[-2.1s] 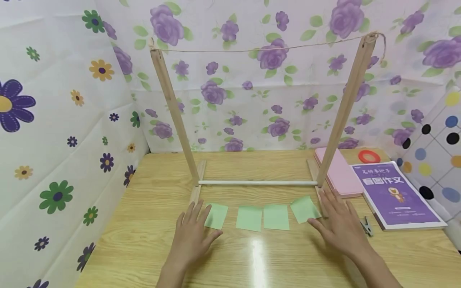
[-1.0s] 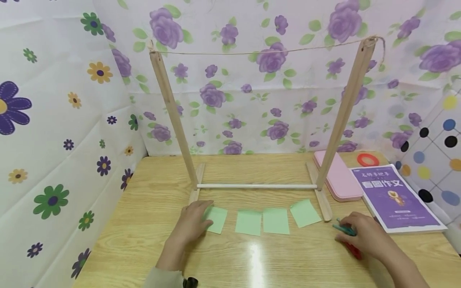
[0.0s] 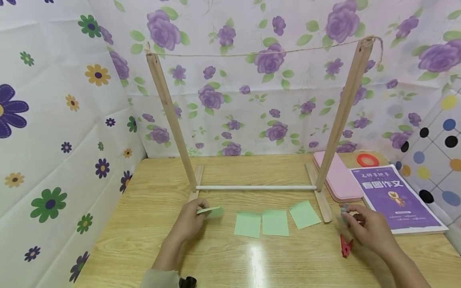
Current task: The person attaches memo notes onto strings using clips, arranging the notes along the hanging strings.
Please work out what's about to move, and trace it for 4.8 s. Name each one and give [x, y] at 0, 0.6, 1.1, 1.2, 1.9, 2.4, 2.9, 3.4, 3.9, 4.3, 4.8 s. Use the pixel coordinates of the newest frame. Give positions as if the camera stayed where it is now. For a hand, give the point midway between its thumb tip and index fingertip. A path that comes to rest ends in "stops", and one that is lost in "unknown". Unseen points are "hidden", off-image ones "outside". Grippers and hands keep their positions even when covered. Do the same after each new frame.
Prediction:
green memo note: [210, 211] [209, 198] [208, 188] [206, 188] [203, 162] [195, 144] [188, 126] [189, 112] [183, 100] [185, 94] [183, 90]
light blue clip: [346, 210] [328, 202] [309, 182] [305, 176] [275, 130] [249, 102] [223, 66] [187, 40] [173, 47] [179, 60] [176, 65]
left hand: [208, 211] [207, 199] [203, 189] [202, 186] [195, 166] [185, 151] [178, 134] [176, 123] [169, 112] [171, 107] [169, 103]
right hand: [336, 213] [325, 195] [305, 181] [302, 175] [274, 129] [249, 100] [223, 62] [184, 31] [165, 36] [170, 50] [166, 56]

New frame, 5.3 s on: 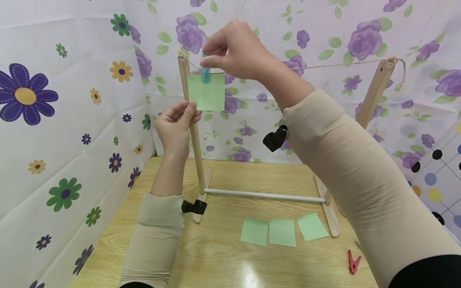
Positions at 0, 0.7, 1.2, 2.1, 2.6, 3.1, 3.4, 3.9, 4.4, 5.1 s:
green memo note: [254, 232] [254, 232] [254, 232] [254, 232] [254, 232] [254, 232] [254, 232] [254, 233] [251, 233] [244, 205]
gray clip: [358, 246] [358, 246] [358, 246] [358, 246] [358, 246] [358, 246] [372, 251] [370, 251] [369, 248] [369, 234]
left hand: [192, 103] [192, 106] [193, 113] [213, 171] [222, 193] [236, 209] [245, 212] [247, 228] [242, 232] [238, 201]
right hand: [200, 62] [218, 36] [262, 107] [306, 184] [330, 205] [343, 226] [347, 239] [355, 245] [356, 248] [353, 232]

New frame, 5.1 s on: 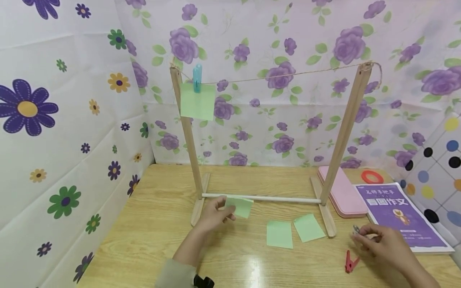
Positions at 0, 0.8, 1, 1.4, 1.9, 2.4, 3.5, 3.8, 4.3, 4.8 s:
green memo note: [239, 207] [241, 158] [244, 151] [249, 138] [244, 129] [241, 118] [235, 107] [234, 106] [234, 102] [235, 102]
gray clip: [359, 232] [336, 195] [328, 177] [315, 144] [292, 118] [271, 90] [238, 76] [238, 80] stops
left hand: [233, 204] [237, 165] [239, 156] [235, 141] [236, 134] [234, 127] [230, 119] [230, 119] [229, 116] [230, 115]
right hand: [347, 232] [328, 195] [321, 177] [310, 141] [294, 114] [274, 83] [233, 64] [233, 68] [233, 71] [234, 75]

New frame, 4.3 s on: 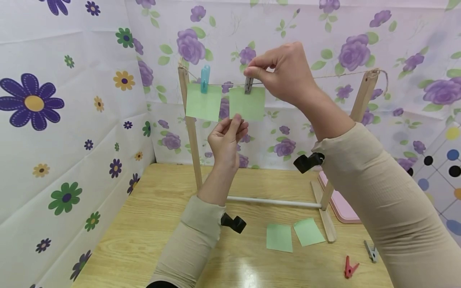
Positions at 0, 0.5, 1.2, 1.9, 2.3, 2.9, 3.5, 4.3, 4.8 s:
green memo note: [247, 103] [249, 103] [250, 105] [253, 106] [254, 81] [254, 81] [254, 81] [249, 90] [248, 101]
gray clip: [249, 82] [249, 83] [249, 86] [251, 96] [251, 96] [251, 96] [251, 96] [240, 93] [240, 86]
left hand: [235, 117] [236, 117] [237, 118] [237, 121] [233, 131] [232, 139] [192, 141] stops
right hand: [242, 72] [243, 77] [247, 66] [287, 116] [298, 141] [283, 145] [256, 117] [240, 103] [238, 92]

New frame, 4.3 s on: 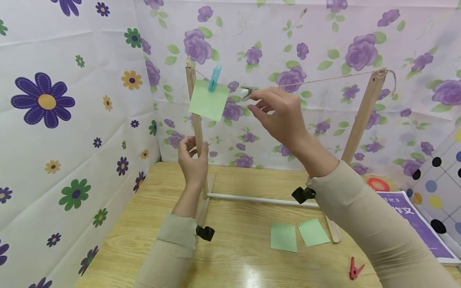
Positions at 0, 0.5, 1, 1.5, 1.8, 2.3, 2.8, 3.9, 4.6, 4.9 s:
green memo note: [258, 90] [258, 100] [248, 106] [253, 108] [250, 115] [253, 114] stops
gray clip: [249, 93] [249, 85] [253, 86] [256, 90] [256, 91] [257, 87] [256, 86] [258, 86] [259, 88] [257, 89]
left hand: [200, 140] [199, 142] [200, 142] [201, 143] [201, 143] [200, 143] [200, 144] [235, 135] [252, 126] [252, 126]
right hand: [247, 103] [244, 92] [252, 80] [255, 86] [255, 88] [254, 85] [252, 87] [254, 79] [256, 81] [255, 83]

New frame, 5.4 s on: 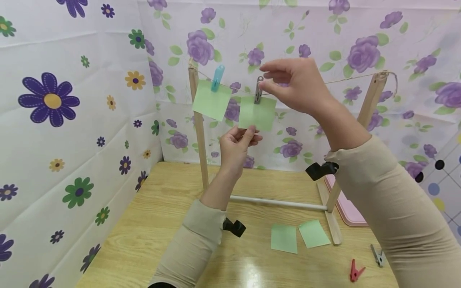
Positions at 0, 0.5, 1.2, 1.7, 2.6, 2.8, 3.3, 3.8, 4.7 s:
green memo note: [284, 238] [284, 238] [284, 238] [284, 238] [284, 238] [286, 237] [282, 236] [280, 235] [272, 210]
red clip: [356, 271] [356, 271] [356, 271] [356, 271] [356, 271] [356, 271] [353, 270] [349, 261] [352, 218]
left hand: [252, 128] [252, 127] [249, 124] [252, 148] [275, 227] [277, 231] [271, 235] [270, 232] [264, 210]
right hand: [257, 80] [261, 101] [282, 158] [297, 187] [342, 245] [347, 255] [352, 261] [350, 260] [349, 217]

